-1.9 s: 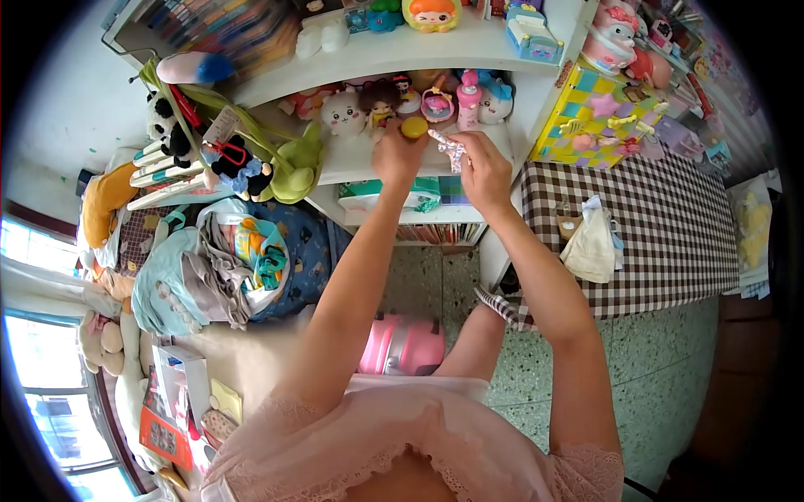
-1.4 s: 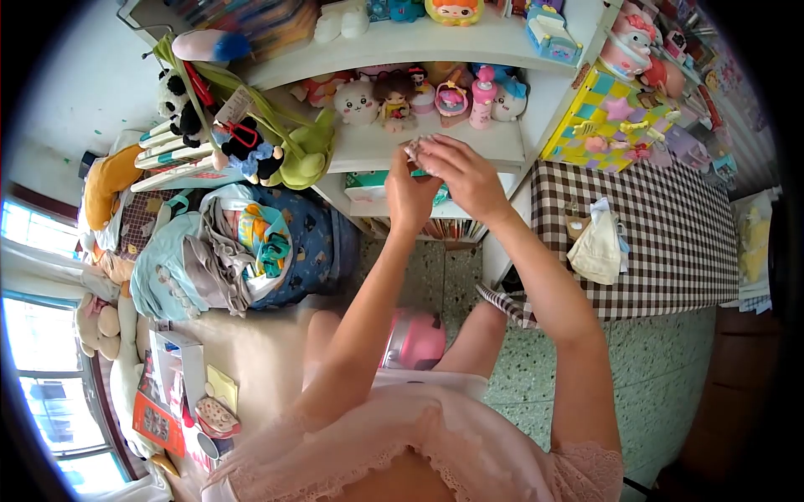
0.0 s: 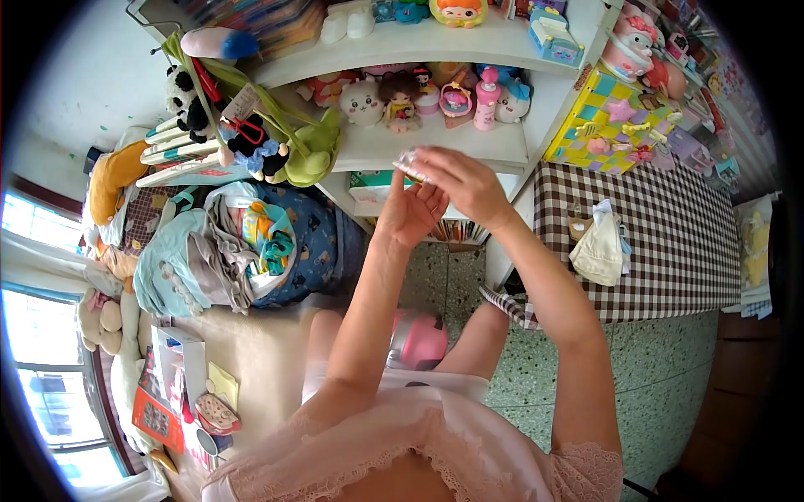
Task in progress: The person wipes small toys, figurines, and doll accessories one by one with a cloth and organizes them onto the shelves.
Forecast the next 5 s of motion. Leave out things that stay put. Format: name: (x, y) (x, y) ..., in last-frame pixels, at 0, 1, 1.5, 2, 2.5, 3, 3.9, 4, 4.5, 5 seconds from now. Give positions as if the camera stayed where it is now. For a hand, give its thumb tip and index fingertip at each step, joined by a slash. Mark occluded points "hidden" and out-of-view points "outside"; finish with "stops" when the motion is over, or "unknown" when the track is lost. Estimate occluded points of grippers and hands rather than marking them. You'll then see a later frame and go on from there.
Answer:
small patterned wiping cloth: (410, 166) (418, 157) (439, 160) (460, 164) (469, 143) (461, 158) (466, 158) (466, 161) (468, 168) (454, 167)
toy hamburger: hidden (419, 174) (477, 80) (513, 31) stops
tall pink bottle-shaped character toy: (486, 99) (486, 99) (486, 99) (486, 99) (486, 99) (486, 99) (486, 99) (486, 99) (500, 95) (402, 138)
left hand: (396, 162)/(432, 170) (438, 184)/(412, 156) (499, 100)/(458, 65) (534, 47)/(486, 19) (412, 156)/(402, 148) (440, 124)/(427, 110) (459, 128)/(444, 113) (469, 120)/(449, 101) (499, 111)/(481, 82) (413, 134)/(401, 118)
right hand: (442, 174)/(422, 156) (447, 173)/(428, 150) (463, 159)/(454, 135) (465, 155)/(457, 135) (482, 151)/(474, 124) (469, 160)/(465, 147) (474, 156)/(472, 145) (475, 157)/(473, 147) (479, 155)/(477, 145) (461, 168)/(452, 152)

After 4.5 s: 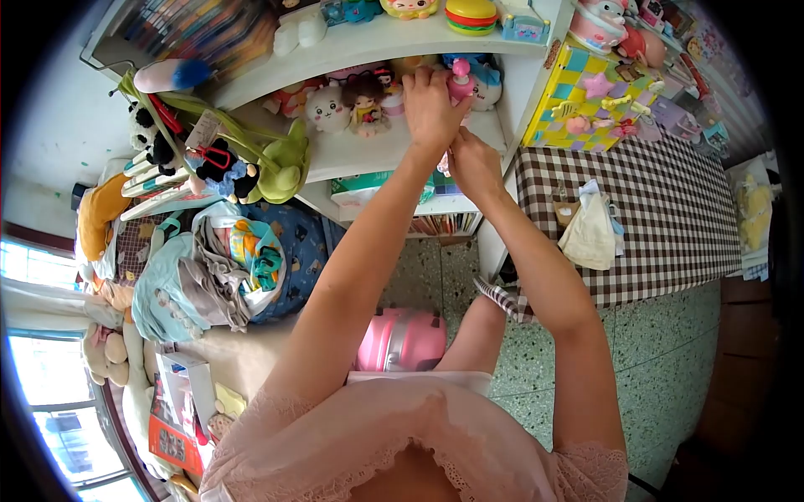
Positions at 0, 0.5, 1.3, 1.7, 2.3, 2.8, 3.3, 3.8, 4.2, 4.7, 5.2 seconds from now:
small patterned wiping cloth: (443, 163) (428, 164) (320, 217) (307, 214) (291, 218) (283, 243) (347, 141) (395, 108) (408, 139) (401, 136) (405, 155)
tall pink bottle-shaped character toy: (460, 85) (343, 155) (184, 300) (165, 316) (152, 343) (159, 329) (133, 109) outside (218, 31) (226, 28) (236, 20)
left hand: (469, 100)/(447, 73) (376, 137)/(365, 122) (283, 210)/(306, 178) (308, 234)/(288, 195) (299, 254)/(255, 224) (287, 244)/(273, 204) (262, 56)/(263, 25) (340, 22)/outside (265, 54)/(256, 33) (275, 50)/(253, 44) (291, 47)/(275, 45)
right hand: (453, 148)/(450, 139) (436, 164)/(424, 149) (351, 236)/(324, 202) (332, 243)/(308, 205) (328, 253)/(282, 212) (326, 267)/(284, 235) (391, 165)/(358, 123) (427, 120)/(401, 92) (435, 149)/(415, 127) (431, 146)/(408, 126) (435, 164)/(414, 146)

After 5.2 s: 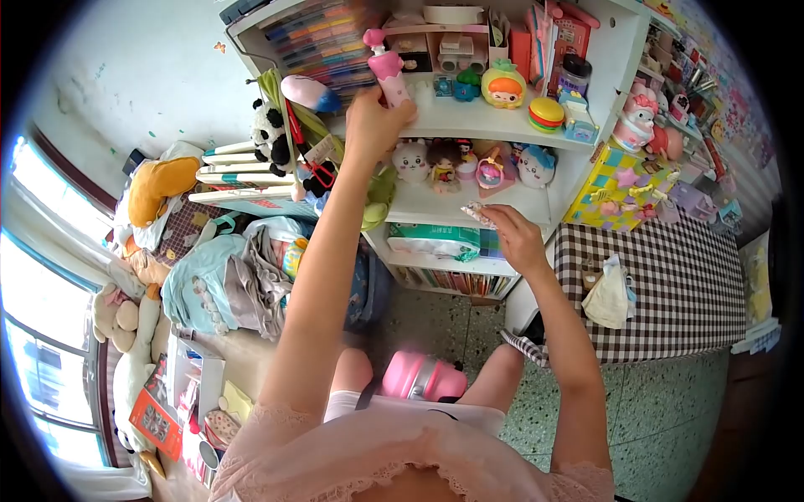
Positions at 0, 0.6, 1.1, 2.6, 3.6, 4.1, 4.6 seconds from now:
tall pink bottle-shaped character toy: (388, 73) (432, 71) (438, 74) (401, 63) stops
pair of white doll shoes: (418, 93) (417, 104) (416, 113) (469, 110) (469, 110) (476, 110) (449, 107)
left hand: (413, 107)/(396, 99) (436, 99)/(421, 90) (429, 96)/(423, 96) (413, 95)/(393, 92) (425, 105)/(416, 92) (472, 117)/(476, 94) (443, 112)/(443, 94)

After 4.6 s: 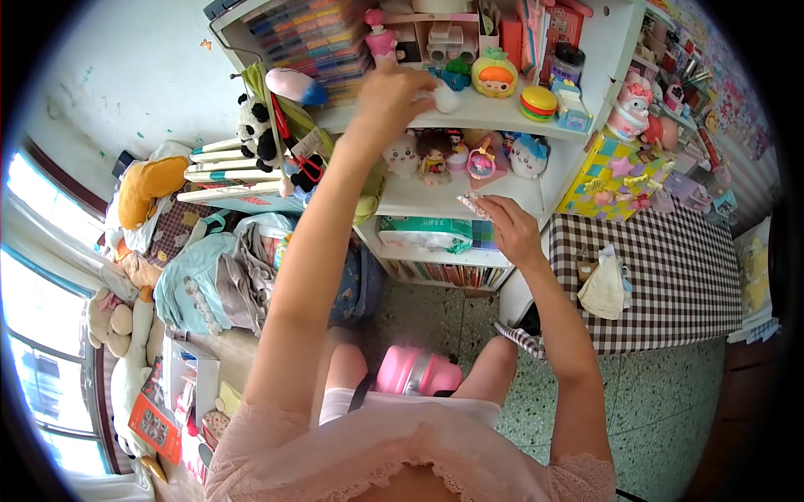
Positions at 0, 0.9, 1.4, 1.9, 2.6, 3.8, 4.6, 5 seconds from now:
small patterned wiping cloth: (472, 205) (495, 205) (501, 205) (514, 188) (506, 182) outside outside (525, 199)
pink hanging basket ornament: (481, 161) (481, 161) (489, 176) (480, 186) (483, 187) outside hidden hidden
pair of white doll shoes: (438, 97) (406, 99) stops
left hand: (432, 102)/(433, 84) (487, 187)/(485, 165) (490, 175)/(478, 170) (481, 185)/(477, 174) (487, 189)/(484, 175) outside (307, 47)/(282, 11) (497, 187)/(492, 157)
right hand: (494, 215)/(484, 199) (504, 211)/(499, 205) (505, 209)/(502, 200) (524, 200)/(521, 181) (511, 194)/(510, 172) outside (527, 29)/outside (540, 210)/(535, 193)

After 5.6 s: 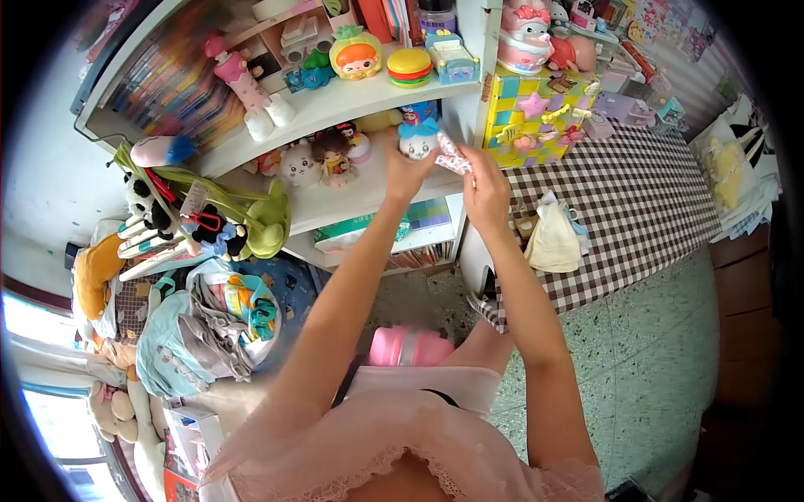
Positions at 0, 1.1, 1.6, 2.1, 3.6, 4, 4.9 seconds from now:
small patterned wiping cloth: (451, 156) (383, 195) (363, 226) (390, 192) (380, 167) (386, 181) (406, 183)
white cat figure with blue ears: (418, 139) (361, 218) (356, 201) (361, 216) (322, 234) (339, 227) (285, 84)
left hand: (446, 153)/(412, 140) (378, 222)/(354, 210) (337, 208)/(363, 198) (330, 209)/(371, 205) (293, 229)/(322, 227) (315, 226)/(337, 219) (304, 104)/(261, 95)
right hand: (467, 170)/(462, 148) (410, 217)/(390, 199) (389, 249)/(366, 240) (416, 211)/(397, 189) (391, 172)/(379, 167) (395, 201)/(378, 193) (428, 189)/(414, 178)

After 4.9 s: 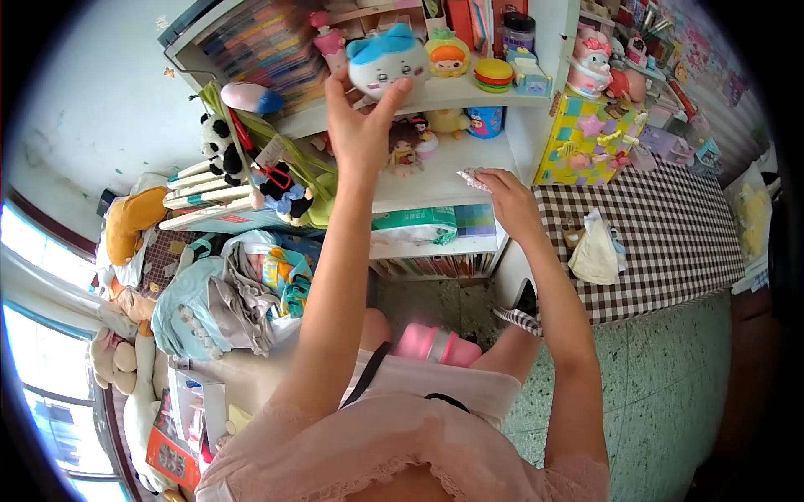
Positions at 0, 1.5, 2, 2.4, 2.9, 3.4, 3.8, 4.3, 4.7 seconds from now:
small patterned wiping cloth: (472, 179) (472, 184) (475, 181) (479, 177) (484, 175) (496, 163) (469, 169) (451, 184) (483, 186)
white cat figure with blue ears: (387, 64) (332, 75) stops
Snow White figurine on pink cup base: (426, 142) (426, 142) (426, 142) (426, 142) (449, 155) (456, 158) (449, 180) (444, 180) (461, 190)
left hand: (411, 82)/(366, 68) (350, 91)/(298, 85) (433, 177)/(419, 157) (419, 132)/(413, 113) (448, 141)/(434, 127) (472, 180)/(454, 157) (467, 198)/(441, 182) (460, 199)/(444, 186) (460, 203)/(463, 190)
right hand: (492, 189)/(481, 176) (490, 190)/(480, 179) (494, 191)/(483, 178) (498, 188)/(487, 175) (501, 185)/(489, 172) (514, 178)/(506, 156) (488, 190)/(475, 170) (480, 197)/(461, 178) (485, 190)/(472, 172)

